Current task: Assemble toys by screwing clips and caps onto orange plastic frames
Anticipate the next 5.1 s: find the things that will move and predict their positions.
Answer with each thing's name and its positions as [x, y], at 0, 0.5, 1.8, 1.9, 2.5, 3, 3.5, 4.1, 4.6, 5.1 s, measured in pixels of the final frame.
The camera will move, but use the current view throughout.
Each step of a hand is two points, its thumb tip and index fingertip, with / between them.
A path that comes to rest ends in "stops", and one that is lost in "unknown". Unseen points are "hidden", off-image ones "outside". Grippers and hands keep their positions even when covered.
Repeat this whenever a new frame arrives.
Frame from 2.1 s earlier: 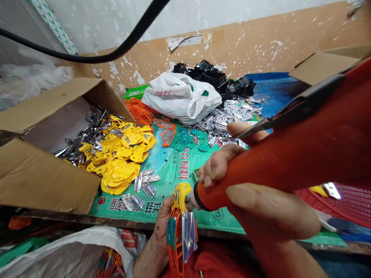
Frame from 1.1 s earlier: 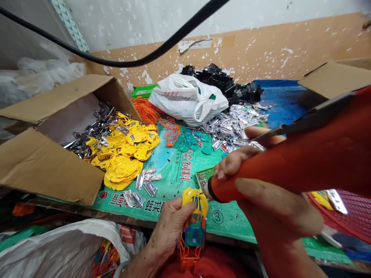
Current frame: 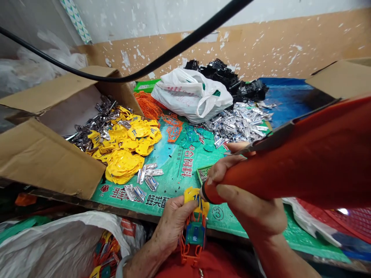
orange electric screwdriver: [293, 166] [294, 179] [238, 128] [238, 129] [238, 129] [240, 129] [261, 122] [253, 126] stops
toy car body with yellow hood and orange frame: [195, 227] [193, 225] [194, 218] [194, 218] [195, 219] [194, 215] [195, 213] [196, 216] stops
left hand: [201, 199]/[202, 210] [199, 198]/[199, 206] [197, 193]/[201, 198] [198, 193]/[202, 198] [197, 194]/[202, 196] [196, 191]/[199, 192] [196, 190]/[199, 191] [198, 192]/[201, 195] stops
right hand: [213, 184]/[229, 153] [219, 188]/[237, 156] [210, 142]/[216, 143] [209, 143]/[216, 142] [206, 145]/[213, 145] [207, 144]/[215, 144] [216, 143]/[225, 141] [216, 140]/[226, 140] [219, 140]/[228, 139] [220, 138]/[228, 138]

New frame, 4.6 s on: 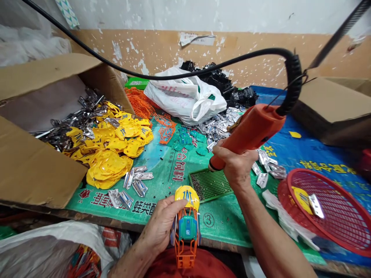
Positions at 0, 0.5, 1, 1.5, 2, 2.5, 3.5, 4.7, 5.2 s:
orange electric screwdriver: [248, 134] [248, 134] [247, 134] [247, 134] [287, 148] [276, 170] [271, 178] [255, 135] [253, 136]
right hand: [214, 146]/[222, 145] [214, 144]/[222, 144] [214, 146]/[220, 147] [214, 146]/[221, 146] [236, 160]/[251, 138] [221, 186]/[233, 148] [204, 192]/[216, 176] [219, 145]/[224, 145] [218, 145]/[225, 146]

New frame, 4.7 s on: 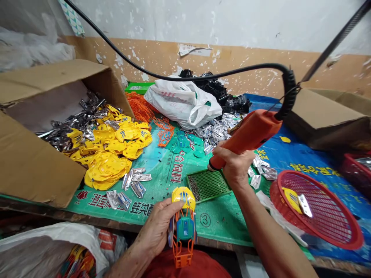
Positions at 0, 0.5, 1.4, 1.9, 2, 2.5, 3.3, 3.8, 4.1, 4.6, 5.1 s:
orange electric screwdriver: [246, 137] [245, 139] [242, 140] [275, 139] [275, 149] [254, 171] [255, 175] [270, 192] [291, 171] [274, 136] [248, 107]
toy car body with yellow hood and orange frame: [184, 226] [185, 227] [184, 226] [186, 226] [187, 226] [188, 229] [186, 230] [187, 235] [182, 233] [183, 225] [184, 228]
left hand: [187, 202]/[189, 205] [191, 203]/[192, 203] [186, 199]/[186, 201] [188, 200]/[190, 201] [188, 201]/[190, 202] [188, 201]/[191, 205] [188, 202]/[189, 205] [188, 204]/[190, 205] [182, 205]/[182, 205] [179, 199]/[184, 199] [181, 201]/[185, 198]
right hand: [215, 147]/[220, 147] [214, 147]/[220, 148] [212, 148]/[219, 148] [230, 149]/[239, 143] [235, 157]/[247, 139] [217, 186]/[228, 154] [207, 189]/[217, 165] [210, 188]/[212, 174] [230, 177]/[249, 146] [232, 151]/[243, 144] [207, 194]/[203, 181]

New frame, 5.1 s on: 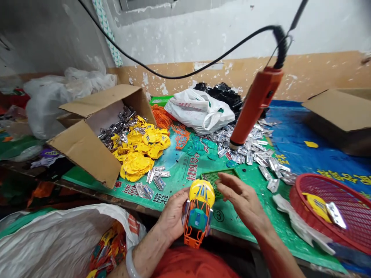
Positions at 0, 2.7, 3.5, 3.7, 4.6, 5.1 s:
orange plastic lattice frame: hidden hidden [186, 173] [187, 185] stops
teal plastic cap: hidden [194, 152] [196, 176] [195, 179] [204, 186] [197, 192]
right hand: [218, 184]/[216, 176] [192, 155]/[192, 151] [204, 171]/[197, 174] [201, 175]/[196, 176] [202, 191]/[198, 180] [195, 197]/[191, 182]

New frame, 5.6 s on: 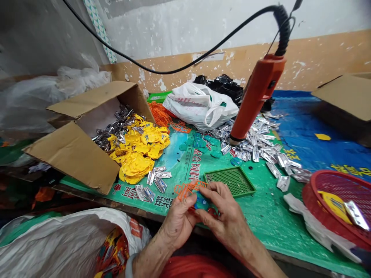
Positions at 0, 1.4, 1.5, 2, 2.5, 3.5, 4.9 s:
orange electric screwdriver: [255, 98] [264, 106] [259, 110] [259, 129] [256, 131] [277, 121] [241, 182]
orange plastic lattice frame: [192, 195] [205, 212] [204, 210] [206, 210] [207, 210] [204, 205] [203, 204]
teal plastic cap: [201, 202] [205, 211] [204, 210] [207, 208] [208, 208] [205, 204] [205, 203]
left hand: [197, 193]/[199, 182] [212, 213]/[212, 197] [211, 212]/[211, 198] [214, 210]/[212, 201] [213, 210]/[212, 201] [212, 204]/[210, 197] [215, 207]/[216, 202]
right hand: [200, 207]/[194, 190] [242, 120]/[245, 105] [233, 125]/[239, 111] [230, 139]/[239, 139] [230, 141]/[237, 141] [239, 137]/[246, 134] [221, 183]/[236, 152]

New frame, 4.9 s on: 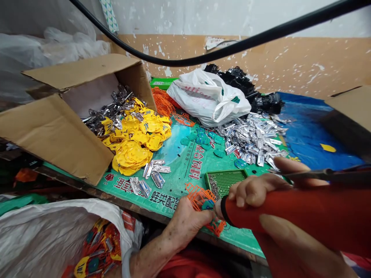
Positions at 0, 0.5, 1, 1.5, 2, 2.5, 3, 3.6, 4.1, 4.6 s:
orange electric screwdriver: [301, 212] [309, 199] outside [297, 140] [293, 139] [286, 140] outside [357, 202] [347, 198] [359, 200]
teal plastic cap: [208, 207] [206, 206] [207, 205] [210, 209] [208, 207] [207, 204] [203, 201] [205, 205] stops
left hand: [219, 213]/[220, 208] [219, 214]/[223, 212] [214, 208]/[213, 203] [217, 210]/[213, 205] [214, 207]/[210, 202] [212, 202]/[208, 196] [208, 201]/[205, 190] [212, 205]/[211, 194] [211, 205]/[211, 196] [213, 205]/[212, 199]
right hand: [251, 200]/[279, 162] [237, 204]/[253, 167] [281, 149]/[302, 133] [253, 145]/[258, 147] [249, 146]/[255, 147] [246, 147]/[253, 147] [298, 168]/[322, 134] [289, 202]/[306, 152] [275, 206]/[292, 160] [277, 205]/[287, 160]

